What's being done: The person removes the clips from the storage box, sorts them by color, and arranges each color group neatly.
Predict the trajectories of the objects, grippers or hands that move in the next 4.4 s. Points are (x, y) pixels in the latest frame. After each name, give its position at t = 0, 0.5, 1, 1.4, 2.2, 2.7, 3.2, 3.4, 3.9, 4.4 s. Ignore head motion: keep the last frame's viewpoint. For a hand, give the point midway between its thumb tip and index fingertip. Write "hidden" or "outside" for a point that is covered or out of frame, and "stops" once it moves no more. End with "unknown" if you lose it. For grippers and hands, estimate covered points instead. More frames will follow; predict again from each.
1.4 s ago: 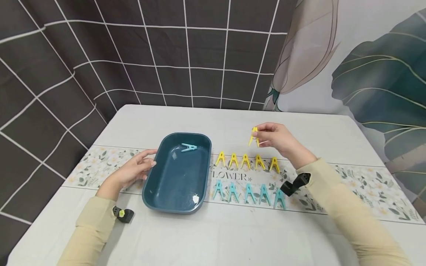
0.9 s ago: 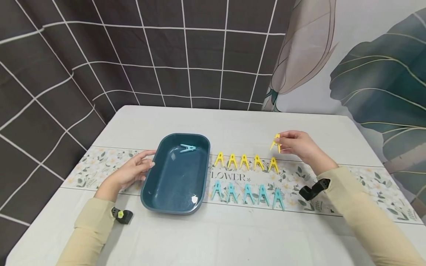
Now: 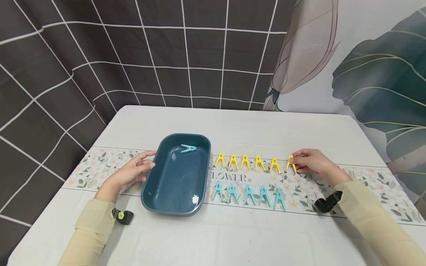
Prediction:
right hand: (293, 159) (290, 161) (290, 150) (278, 142) (233, 134) (207, 140) (192, 147) (189, 147) stops

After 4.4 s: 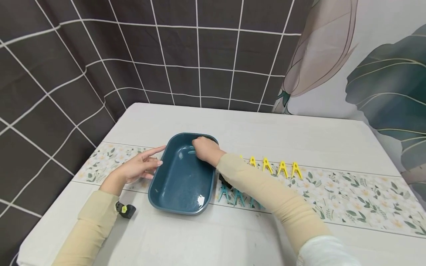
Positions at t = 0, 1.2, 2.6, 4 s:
light blue clothespin: hidden (196, 149) (248, 164) (307, 204)
right hand: (197, 148) (198, 149) (252, 163) (308, 195)

